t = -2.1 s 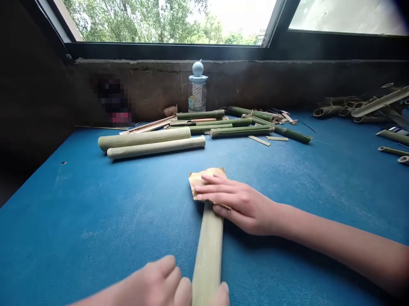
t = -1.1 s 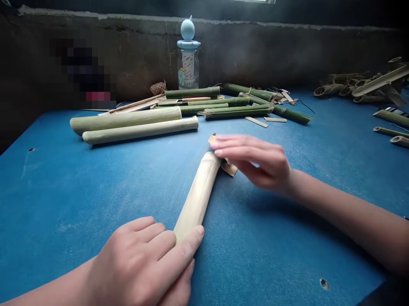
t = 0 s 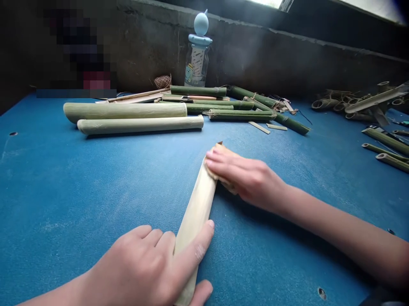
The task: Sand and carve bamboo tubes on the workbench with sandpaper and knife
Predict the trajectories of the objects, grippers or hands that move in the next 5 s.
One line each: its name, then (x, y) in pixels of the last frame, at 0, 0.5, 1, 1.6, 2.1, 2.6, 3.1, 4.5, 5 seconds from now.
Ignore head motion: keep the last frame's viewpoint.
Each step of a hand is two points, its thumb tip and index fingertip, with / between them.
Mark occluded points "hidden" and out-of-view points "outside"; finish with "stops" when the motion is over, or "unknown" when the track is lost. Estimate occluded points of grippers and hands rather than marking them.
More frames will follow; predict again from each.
pale peeled bamboo tube: (196, 219) (194, 221) (195, 219) (195, 229) (197, 220) (198, 221) (196, 227) (197, 227) (200, 221)
torn tan sandpaper sheet: (221, 164) (224, 170) (218, 169) (225, 163) (221, 164) (224, 165) (205, 206) (205, 192) (262, 138)
left hand: (201, 275)/(207, 228) (203, 280)/(210, 232) (197, 288)/(207, 234) (188, 294)/(206, 250) (194, 289)/(205, 245) (192, 286)/(204, 243) (195, 295)/(199, 255) (199, 290)/(201, 248) (199, 296)/(209, 245)
right hand: (221, 188)/(199, 181) (223, 203)/(204, 191) (220, 194)/(200, 189) (225, 191)/(202, 192) (225, 176)/(204, 159) (217, 187)/(199, 185) (212, 225)/(188, 218) (215, 212)/(193, 220) (299, 108)/(282, 95)

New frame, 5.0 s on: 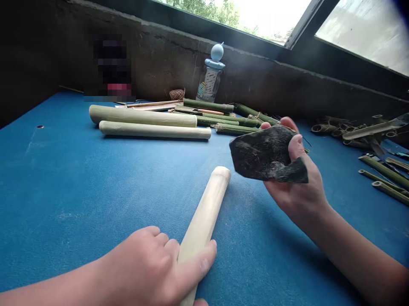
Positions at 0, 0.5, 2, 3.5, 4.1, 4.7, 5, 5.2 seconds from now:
pale peeled bamboo tube: (203, 225) (199, 231) (199, 234) (194, 234) (197, 221) (196, 230) (194, 234) (197, 228)
torn tan sandpaper sheet: (265, 155) (221, 221) (199, 227) (211, 189) (228, 163) (218, 168) (202, 208) (221, 168)
left hand: (200, 295)/(211, 249) (199, 296)/(196, 267) (200, 305)/(197, 275) (197, 297)/(196, 267) (191, 294)/(203, 261) (194, 295)/(202, 261) (194, 299)/(198, 269) (196, 301)/(204, 265)
right hand: (299, 133)/(285, 120) (226, 202)/(228, 210) (204, 241)/(182, 225) (202, 220)/(180, 211) (199, 199)/(184, 191) (204, 201)/(183, 200) (200, 222)/(175, 220) (201, 203)/(183, 202)

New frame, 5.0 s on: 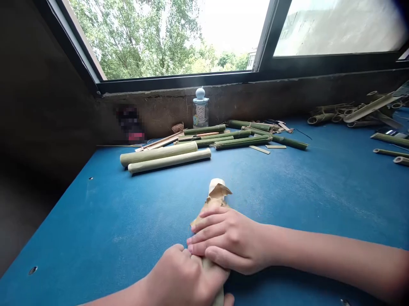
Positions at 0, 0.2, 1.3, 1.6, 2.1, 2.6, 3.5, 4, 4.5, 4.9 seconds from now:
pale peeled bamboo tube: (212, 236) (214, 231) (215, 223) (216, 213) (207, 193) (211, 196) (226, 226) (269, 223) (254, 173) (236, 170)
torn tan sandpaper sheet: (212, 212) (220, 179) (217, 206) (219, 203) (235, 160) (215, 198) (216, 203) (238, 163) (244, 157) (247, 153)
left hand: (221, 287)/(220, 263) (223, 288)/(224, 259) (227, 268)/(219, 240) (223, 258)/(221, 232) (208, 230)/(184, 223) (212, 240)/(189, 243) (214, 274)/(214, 261) (234, 243)/(247, 214) (245, 193)/(228, 188) (223, 196)/(211, 181)
right hand: (211, 222)/(194, 225) (210, 209)/(198, 212) (220, 216)/(202, 212) (221, 214)/(202, 207) (229, 162)/(222, 159) (210, 216)/(197, 204) (223, 213)/(206, 211) (245, 148)/(229, 153) unknown

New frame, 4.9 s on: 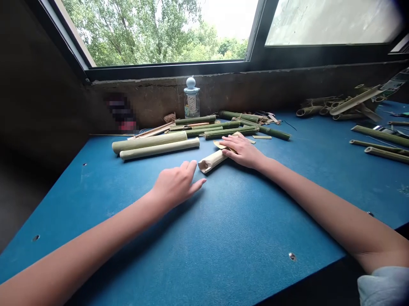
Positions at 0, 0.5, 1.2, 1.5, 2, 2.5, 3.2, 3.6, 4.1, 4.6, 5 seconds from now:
pale peeled bamboo tube: (219, 157) (213, 162) (206, 170) (203, 174) (214, 178) (193, 206) (199, 194) (199, 200) (200, 199) (196, 200) (196, 200)
torn tan sandpaper sheet: (230, 142) (222, 144) (200, 179) (209, 154) (223, 144) (202, 180) (201, 160) (218, 162) (210, 166) (202, 170) (200, 172)
left hand: (204, 179)/(195, 167) (209, 181)/(192, 190) (121, 125)/(117, 127) (126, 129)/(123, 129) (123, 128)/(120, 130) (126, 132)/(122, 131) unknown
right hand: (221, 150)/(216, 144) (216, 159)/(204, 155) (210, 185)/(195, 178) (210, 170)/(198, 162) (219, 154)/(212, 144) (203, 206)/(185, 193) (204, 182)/(190, 173) (209, 182)/(197, 174) (210, 180)/(197, 161) (202, 200)/(186, 191) (202, 200)/(187, 194)

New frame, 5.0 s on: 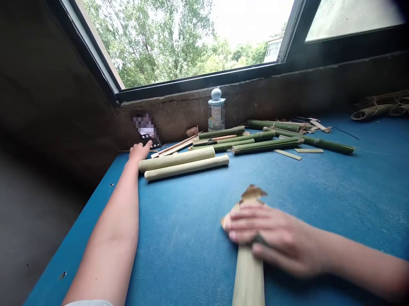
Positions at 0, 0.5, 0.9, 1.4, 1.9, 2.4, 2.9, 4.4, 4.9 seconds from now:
pale peeled bamboo tube: (250, 263) (252, 262) (257, 247) (251, 278) (259, 259) (252, 272) hidden hidden hidden
torn tan sandpaper sheet: (245, 211) (247, 212) (254, 190) (247, 224) (247, 201) (244, 218) (246, 239) stops
right hand: (256, 258)/(231, 244) (256, 257)/(231, 246) (253, 238)/(230, 228) (257, 272)/(226, 251) (254, 248)/(228, 238) (250, 262)/(223, 241) outside/(219, 281) (250, 301)/(220, 279) unknown

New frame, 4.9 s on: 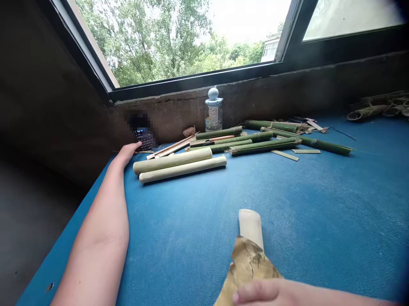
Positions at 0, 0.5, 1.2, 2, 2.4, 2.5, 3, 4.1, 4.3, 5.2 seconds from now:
pale peeled bamboo tube: hidden (249, 221) (246, 213) (251, 227) (253, 227) (254, 228) (249, 223) (256, 218) (248, 218) (252, 223)
torn tan sandpaper sheet: (244, 247) (243, 244) (243, 217) (243, 198) (244, 193) (246, 193) (242, 201) (248, 177) (242, 205) (245, 188)
left hand: (141, 141)/(141, 146) (142, 141)/(141, 145) (141, 141)/(142, 146) (142, 143)/(142, 145) (142, 144)/(142, 145) (143, 144)/(142, 145) (151, 144)/(141, 142) (146, 146)/(144, 146) (147, 146)/(145, 147) (143, 142)/(143, 144)

